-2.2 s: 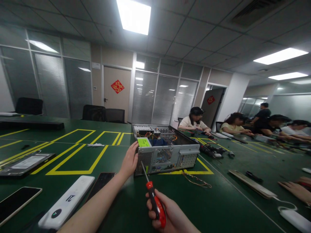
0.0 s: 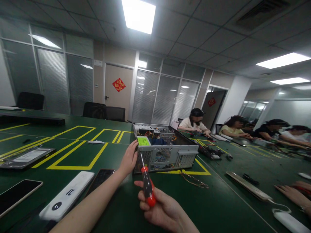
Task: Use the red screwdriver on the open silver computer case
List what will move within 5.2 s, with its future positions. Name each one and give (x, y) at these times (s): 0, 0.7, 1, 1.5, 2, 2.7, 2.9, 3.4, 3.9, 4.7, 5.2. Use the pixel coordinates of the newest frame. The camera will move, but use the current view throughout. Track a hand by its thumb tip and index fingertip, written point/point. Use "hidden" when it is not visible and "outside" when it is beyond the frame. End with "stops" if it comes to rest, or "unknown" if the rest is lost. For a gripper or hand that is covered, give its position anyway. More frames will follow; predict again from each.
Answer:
red and black screwdriver: (146, 176) (141, 178) (147, 178) (140, 180) (146, 181) (149, 179) (150, 180) (162, 192) stops
right hand: (152, 189)/(141, 184) (147, 193)/(136, 188) (150, 184)/(145, 189) (144, 199)/(135, 186) (143, 193)/(141, 192) (151, 183)/(147, 188) (153, 186)/(149, 192) (167, 193)/(163, 200) (167, 194)/(163, 202) (164, 197)/(166, 200) (166, 204)/(162, 192)

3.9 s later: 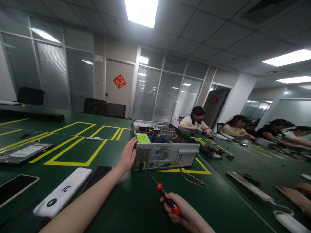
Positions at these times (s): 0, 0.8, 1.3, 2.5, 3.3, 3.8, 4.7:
right hand: (166, 193)/(162, 199) (162, 195)/(164, 198) (164, 202)/(160, 190) (163, 192)/(162, 191) (164, 199)/(160, 188) stops

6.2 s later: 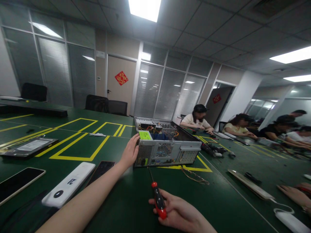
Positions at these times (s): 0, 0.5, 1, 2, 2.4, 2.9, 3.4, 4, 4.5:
right hand: (165, 212)/(155, 189) (160, 197)/(156, 200) (158, 195)/(156, 195) (163, 193)/(162, 196) (164, 191)/(162, 194) (163, 190)/(162, 194) (160, 202)/(154, 198) (163, 199)/(155, 194) (165, 191)/(159, 193)

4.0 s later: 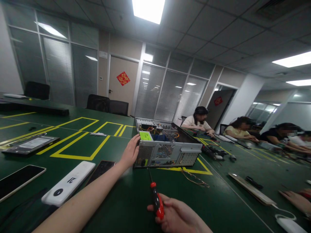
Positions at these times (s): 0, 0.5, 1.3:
right hand: (163, 200)/(154, 195) (164, 192)/(158, 194) (161, 196)/(155, 196)

